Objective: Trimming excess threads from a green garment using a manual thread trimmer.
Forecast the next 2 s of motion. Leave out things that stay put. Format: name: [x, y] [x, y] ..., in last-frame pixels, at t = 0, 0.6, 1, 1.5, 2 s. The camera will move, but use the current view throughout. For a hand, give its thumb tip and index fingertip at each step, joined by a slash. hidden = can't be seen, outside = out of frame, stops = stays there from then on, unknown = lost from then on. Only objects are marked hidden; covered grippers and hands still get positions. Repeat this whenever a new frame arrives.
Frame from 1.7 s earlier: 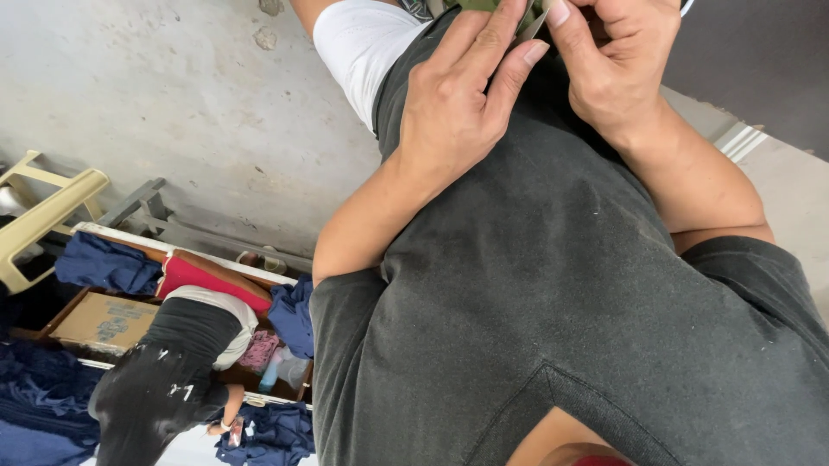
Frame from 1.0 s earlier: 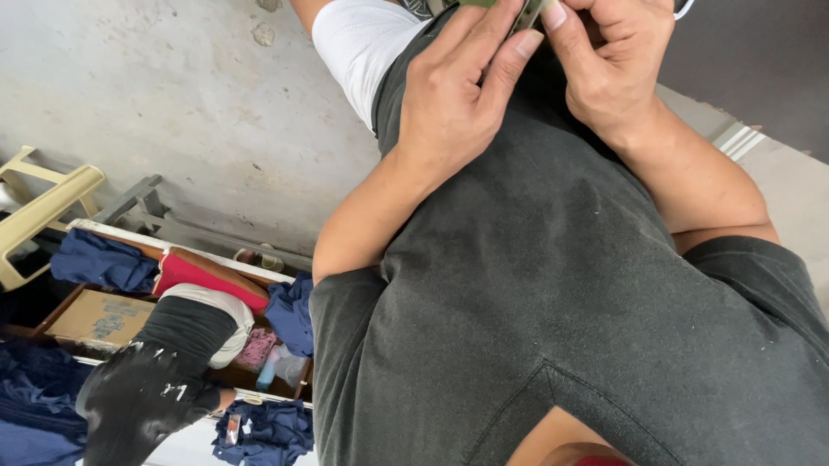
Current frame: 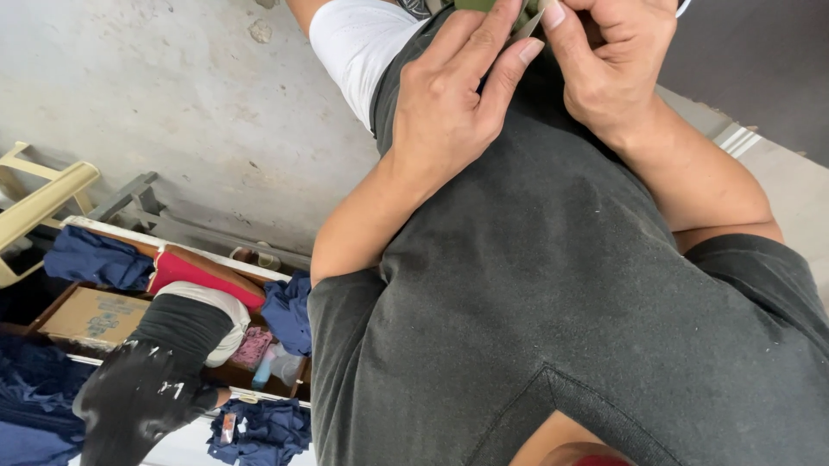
olive green garment: [521, 16] [525, 32] [522, 22] [522, 19] [526, 39]
blue-handled thread trimmer: [521, 31] [522, 35] [524, 38] [524, 29] [461, 29]
left hand: [529, 48]/outside [496, 21]/[507, 22] [530, 54]/outside [529, 50]/outside [516, 3]/[478, 20]
right hand: outside/[544, 18] outside/[549, 39] outside/[546, 25] [554, 2]/[544, 27] [548, 7]/[544, 39]

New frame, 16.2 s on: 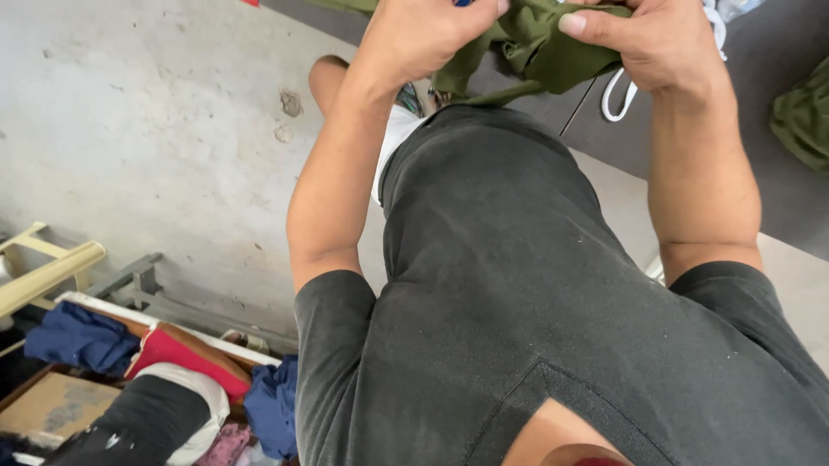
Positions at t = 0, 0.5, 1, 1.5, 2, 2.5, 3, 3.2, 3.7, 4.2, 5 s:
olive green garment: [538, 45] [549, 33] [543, 45] [548, 39] [528, 40] [529, 48] [529, 51] [528, 52] [524, 42] [524, 59] [560, 35]
blue-handled thread trimmer: hidden outside [480, 12] [489, 55] [523, 58] [522, 60] [519, 59] [517, 60] [511, 57] [480, 86] [523, 43]
right hand: [567, 18]/outside [572, 8]/[577, 15] [559, 27]/[556, 13] [562, 20]/[561, 23] [546, 39]/[545, 32] [540, 46]/[540, 39] [542, 45]/[540, 36] [540, 47]/[539, 38] [533, 51]/[533, 49] [526, 51]/[527, 57] [573, 28]/[585, 30]

